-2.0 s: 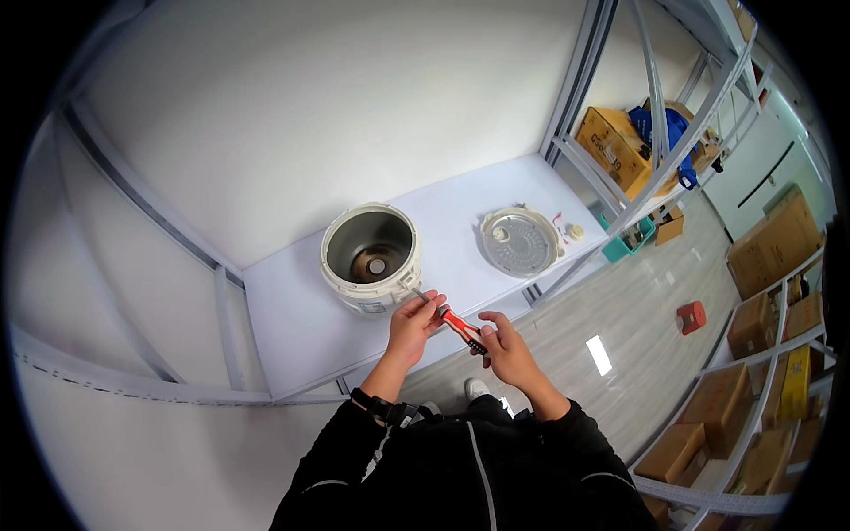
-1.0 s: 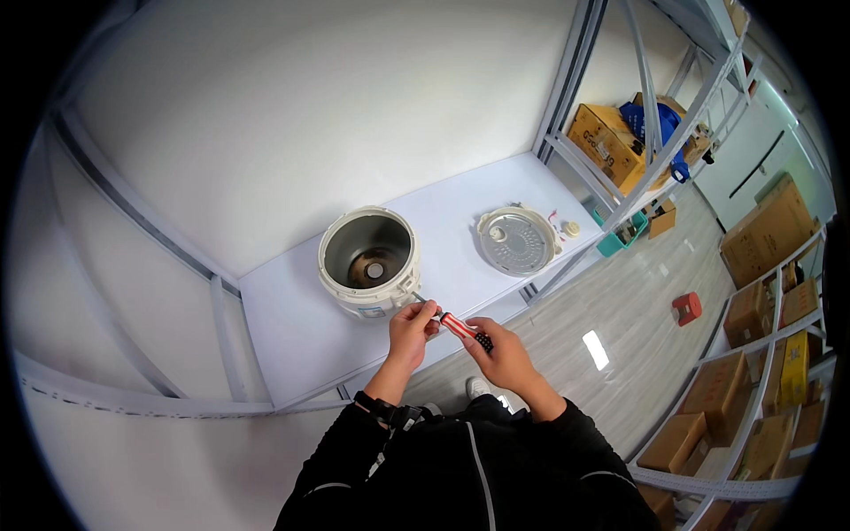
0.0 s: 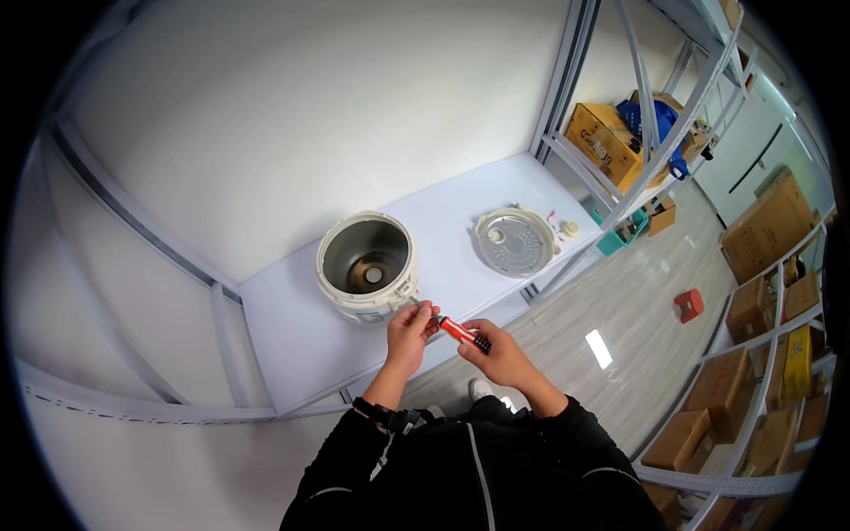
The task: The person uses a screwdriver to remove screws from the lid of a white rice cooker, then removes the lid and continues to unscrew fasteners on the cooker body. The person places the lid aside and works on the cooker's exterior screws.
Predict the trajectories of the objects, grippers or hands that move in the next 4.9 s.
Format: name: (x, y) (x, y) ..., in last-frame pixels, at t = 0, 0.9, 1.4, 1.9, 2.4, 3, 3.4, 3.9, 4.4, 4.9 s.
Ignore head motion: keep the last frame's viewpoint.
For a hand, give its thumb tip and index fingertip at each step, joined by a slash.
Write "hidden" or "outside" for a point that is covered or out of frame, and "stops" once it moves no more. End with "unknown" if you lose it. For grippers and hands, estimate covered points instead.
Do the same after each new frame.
red-handled screwdriver: (450, 327) (479, 328) (471, 315) (514, 280) (551, 233) (525, 235) (526, 231) (546, 201) (545, 193) (513, 211)
white rice cooker body: (367, 265) (366, 263) (429, 278) (430, 259) (433, 266) stops
round metal inner lid: (513, 244) (513, 244) (513, 244) (513, 244) (513, 244) (513, 244) (512, 241) (526, 221) (527, 208) (486, 226)
left hand: (424, 305)/(430, 305) (413, 298)/(398, 278) (449, 335)/(446, 309) (465, 304)/(461, 276) (520, 266)/(517, 253) (493, 280)/(468, 270) (490, 275)/(471, 268) (493, 251)/(474, 238) (490, 235)/(469, 222) (433, 246)/(420, 230)
right hand: (459, 348)/(463, 328) (479, 353)/(484, 336) (473, 342)/(477, 323) (509, 301)/(521, 295) (552, 247)/(551, 240) (530, 249)/(525, 238) (533, 245)/(526, 237) (547, 219)/(542, 212) (548, 213)/(541, 205) (516, 234)/(502, 205)

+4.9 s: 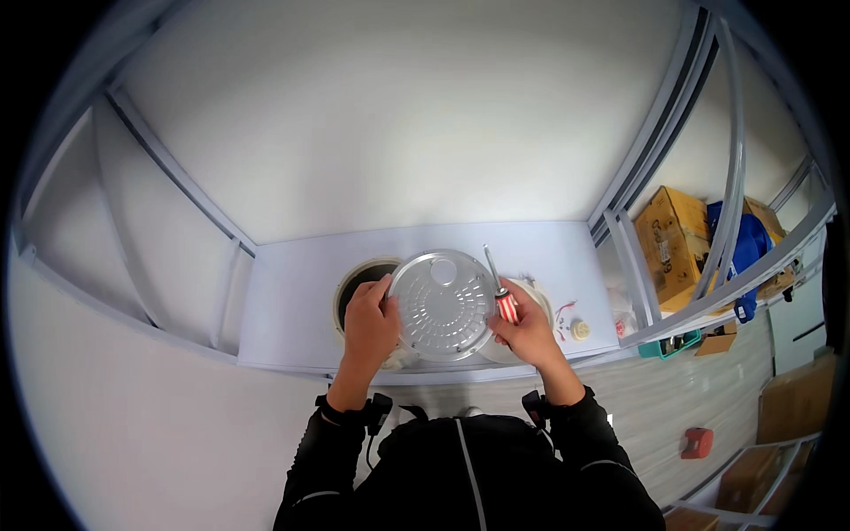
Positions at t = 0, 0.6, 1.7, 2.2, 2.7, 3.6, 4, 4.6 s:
red-handled screwdriver: (502, 293) (450, 313) (438, 327) (442, 328) (457, 316) (450, 319) (453, 328) (455, 325)
round metal inner lid: (442, 304) (385, 312) (376, 309) (377, 306) (381, 305) (378, 305) (383, 307) (384, 307)
left hand: (392, 297)/(388, 276) (355, 288)/(355, 269) (350, 310)/(342, 289) (353, 304)/(349, 282) (355, 301)/(352, 279) (355, 297)/(352, 279) (357, 291)/(359, 273) (362, 292)/(363, 272)
right hand: (489, 320)/(495, 281) (435, 340)/(451, 307) (419, 348)/(440, 320) (421, 346)/(434, 330) (437, 331)/(452, 309) (429, 330)/(438, 327) (431, 344)/(444, 327) (433, 341)/(446, 325)

